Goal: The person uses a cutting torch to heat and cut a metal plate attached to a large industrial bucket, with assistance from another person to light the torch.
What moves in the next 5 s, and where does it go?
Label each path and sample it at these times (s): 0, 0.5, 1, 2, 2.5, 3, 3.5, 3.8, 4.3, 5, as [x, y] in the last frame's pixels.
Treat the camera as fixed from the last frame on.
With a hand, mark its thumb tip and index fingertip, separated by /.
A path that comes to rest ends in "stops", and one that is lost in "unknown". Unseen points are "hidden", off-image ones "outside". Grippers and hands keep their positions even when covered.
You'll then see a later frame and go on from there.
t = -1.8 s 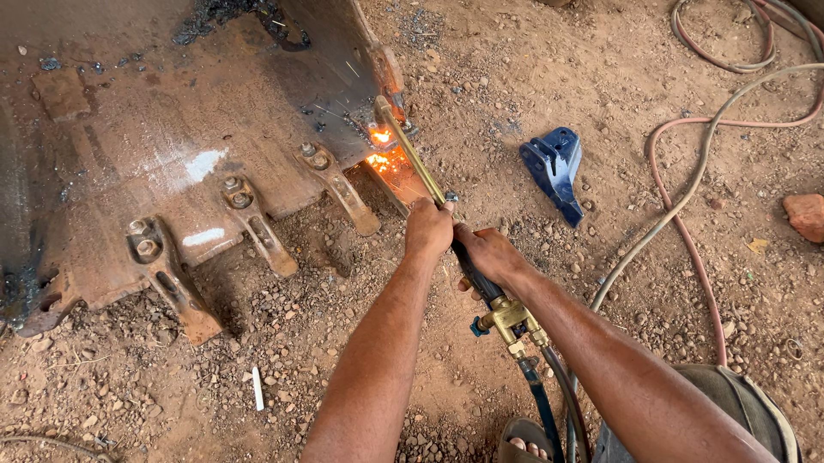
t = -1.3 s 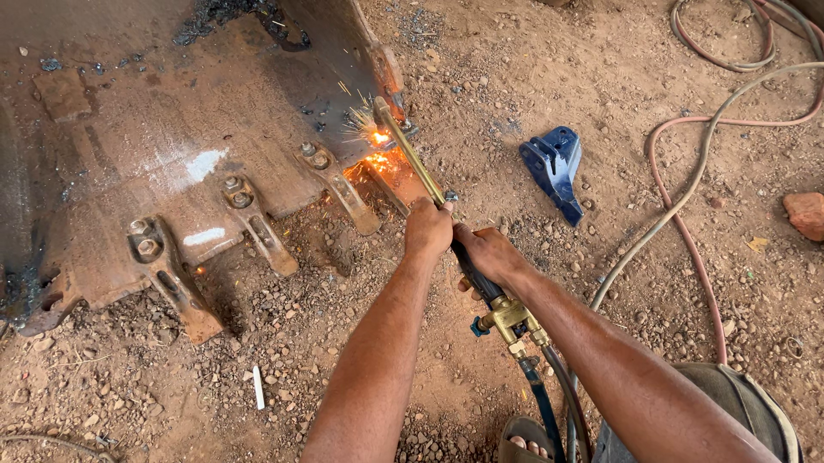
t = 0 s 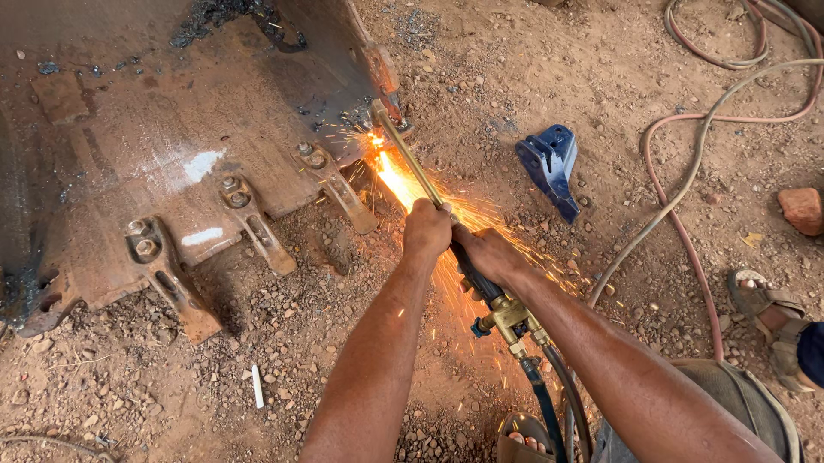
brass cutting torch with black grip: [456, 239] [497, 204] [461, 234] [474, 248] [435, 245] [431, 264] stops
left hand: [447, 206]/[433, 214] [484, 155]/[468, 166] [450, 188]/[455, 196] [486, 209]/[466, 227] [439, 211]/[440, 230] [431, 227]/[437, 240] [430, 232]/[431, 243] [428, 231]/[428, 239] stops
right hand: [456, 223]/[464, 267] [489, 254]/[498, 222] [445, 287]/[451, 264] [452, 300]/[455, 281] [412, 290]/[425, 292] [427, 259]/[423, 280] [427, 259]/[424, 283] stops

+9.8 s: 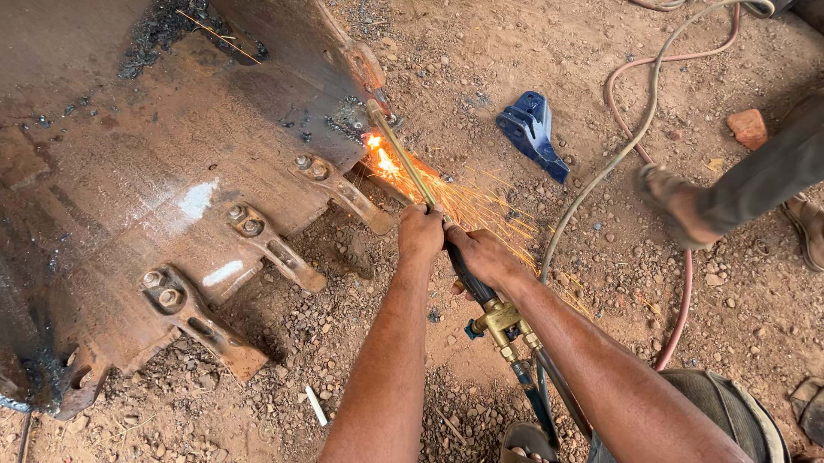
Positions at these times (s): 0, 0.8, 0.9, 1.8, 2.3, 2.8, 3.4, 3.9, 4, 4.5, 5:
brass cutting torch with black grip: [448, 239] [449, 236] [449, 236] [448, 234] [451, 228] [373, 260] [342, 283] [335, 281] [332, 281] [333, 277] [339, 272]
left hand: [438, 204]/[440, 216] [440, 202]/[443, 216] [439, 202]/[441, 216] [438, 203]/[442, 215] [437, 197]/[438, 210] [360, 210]/[378, 225] [314, 235]/[325, 236] [300, 229]/[332, 248] [296, 232]/[325, 250] [317, 246]/[325, 249] [337, 244]/[345, 264]
right hand: [451, 234]/[450, 246] [451, 226]/[450, 249] [452, 224]/[453, 252] [450, 224]/[452, 253] [448, 239]/[452, 237] [642, 417]/[616, 364] [619, 442]/[569, 433] [439, 356]/[456, 350] [432, 337]/[457, 335] [451, 325]/[430, 296] [349, 325]/[383, 274]

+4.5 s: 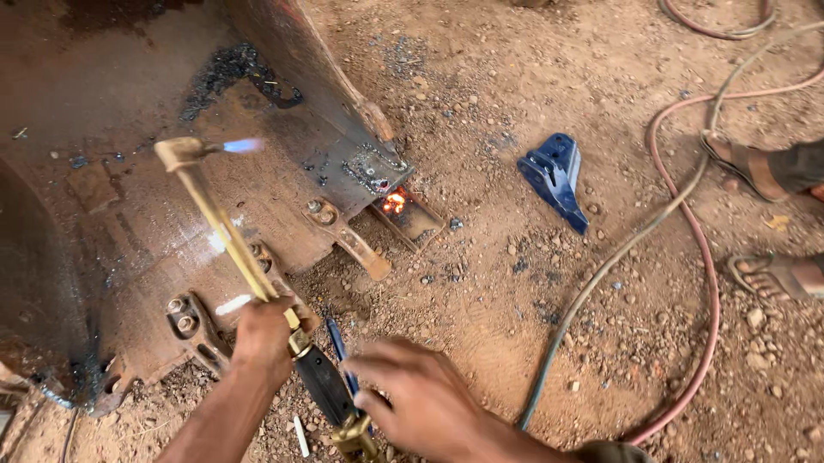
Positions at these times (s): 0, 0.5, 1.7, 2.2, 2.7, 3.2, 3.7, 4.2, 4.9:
brass cutting torch with black grip: [291, 324] [299, 320] [415, 268] [427, 265] [424, 265] [425, 264] [427, 264] [425, 267] [409, 272]
left hand: [278, 294]/[291, 295] [303, 291]/[311, 310] [377, 380]/[394, 378] [399, 379]/[403, 375] [374, 377]/[391, 383] [375, 393]/[383, 378] [375, 405]/[384, 379] [370, 402]/[375, 389] [383, 324]/[387, 310]
right hand: [360, 400]/[348, 365] [288, 375]/[347, 324] [394, 323]/[367, 292] [408, 319]/[382, 288] [407, 316]/[385, 287] [409, 312]/[386, 286] [412, 311]/[395, 282] [411, 310]/[391, 288] [395, 313]/[409, 298]

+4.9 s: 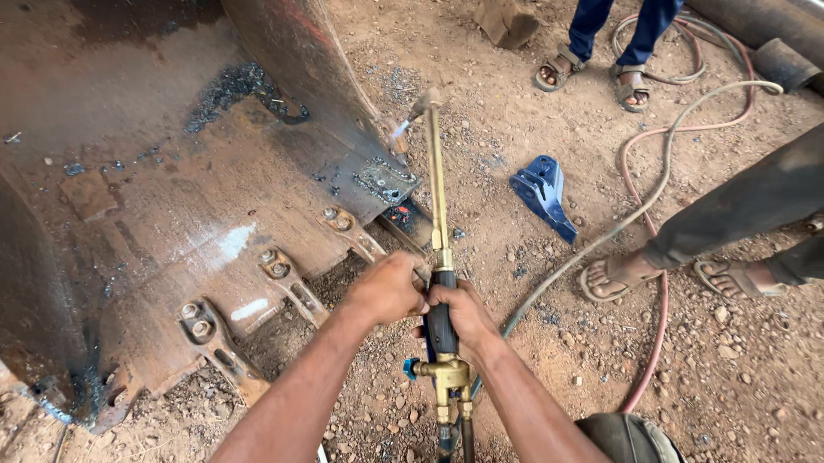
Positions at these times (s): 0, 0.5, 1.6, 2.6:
brass cutting torch with black grip: [442, 261] [422, 272] [421, 280] [422, 283]
left hand: [424, 308]/[424, 297] [438, 264]/[420, 266] [437, 282]/[424, 275] [437, 282]/[425, 276]
right hand: [431, 300]/[437, 289] [414, 308]/[413, 300] [411, 313]/[412, 319] [413, 316]/[414, 324]

